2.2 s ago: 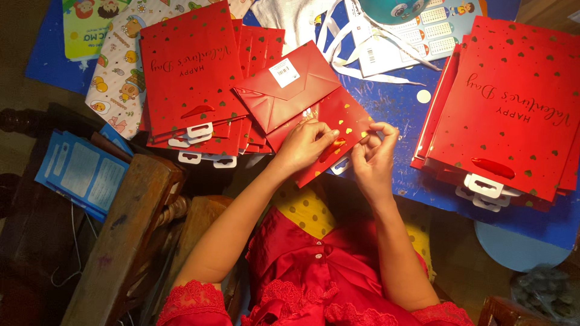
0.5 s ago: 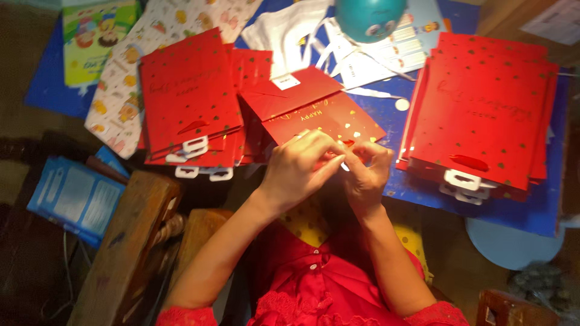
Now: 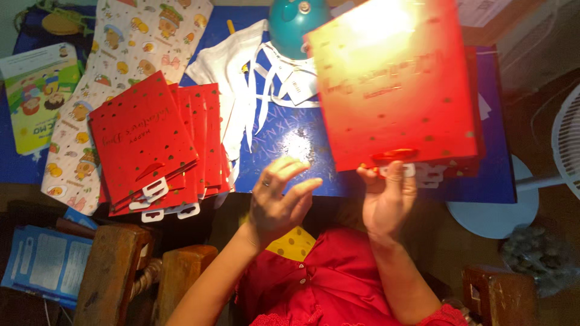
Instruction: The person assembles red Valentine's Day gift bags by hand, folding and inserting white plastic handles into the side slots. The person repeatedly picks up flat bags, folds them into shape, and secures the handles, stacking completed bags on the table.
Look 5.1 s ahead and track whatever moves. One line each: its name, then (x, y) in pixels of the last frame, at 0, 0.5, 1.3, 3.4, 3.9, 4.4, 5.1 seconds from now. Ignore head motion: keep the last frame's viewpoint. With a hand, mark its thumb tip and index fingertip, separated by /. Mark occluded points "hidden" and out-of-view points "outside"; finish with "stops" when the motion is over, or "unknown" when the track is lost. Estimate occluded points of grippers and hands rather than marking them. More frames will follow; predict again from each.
red Valentine's Day gift bag: (394, 83) (419, 97) stops
red Valentine's Day gift bag: (143, 136) (143, 136) (136, 124) (193, 131) (194, 133) (189, 131) (190, 127)
left hand: (308, 187)/(317, 179) (314, 199)/(323, 191) (185, 170)/(146, 130) unknown
right hand: (400, 162)/(389, 163) (366, 192)/(360, 168) (254, 184)/(245, 181) (259, 144)/(255, 131) (259, 146)/(253, 133) (256, 145)/(246, 139) (267, 164)/(266, 143)

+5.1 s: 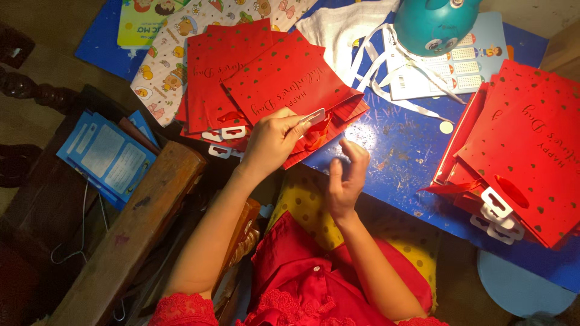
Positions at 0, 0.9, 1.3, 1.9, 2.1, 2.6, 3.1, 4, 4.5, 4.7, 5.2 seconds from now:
red Valentine's Day gift bag: (292, 98) (312, 102) (318, 108) (376, 119) (366, 102) (349, 115) (324, 131) outside (544, 164) stops
left hand: (307, 124)/(308, 120) (319, 143)/(335, 122) (322, 149)/(337, 129) (319, 130)/(305, 94) (301, 107)/(279, 72) (304, 125)/(297, 91) (342, 150)/(335, 125) (391, 222)/(408, 190) (352, 185)/(358, 157) (319, 160)/(317, 124) (266, 124)/(239, 89)
right hand: (334, 158)/(344, 138) (340, 166)/(343, 132) (346, 168)/(373, 150) (402, 158)/(418, 153) (397, 158)/(414, 144) (381, 151)/(393, 136) (369, 155)/(369, 145) (545, 240)/(542, 218) (423, 205)/(411, 190) (357, 168)/(343, 152) (298, 141)/(298, 110)

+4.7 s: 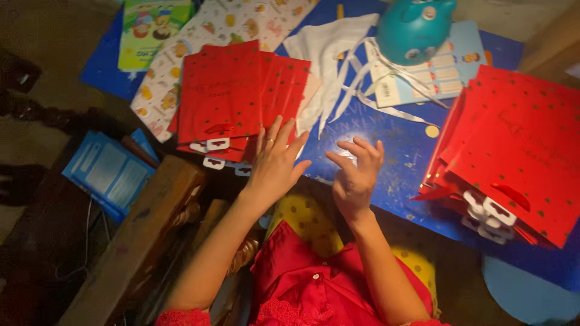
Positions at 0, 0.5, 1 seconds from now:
red Valentine's Day gift bag: (220, 91) (220, 91) (266, 108)
left hand: (308, 165)/(304, 131) (256, 134)/(230, 102) (304, 141)/(299, 129)
right hand: (344, 171)/(328, 155) (287, 148)/(285, 119) (310, 133)/(310, 112)

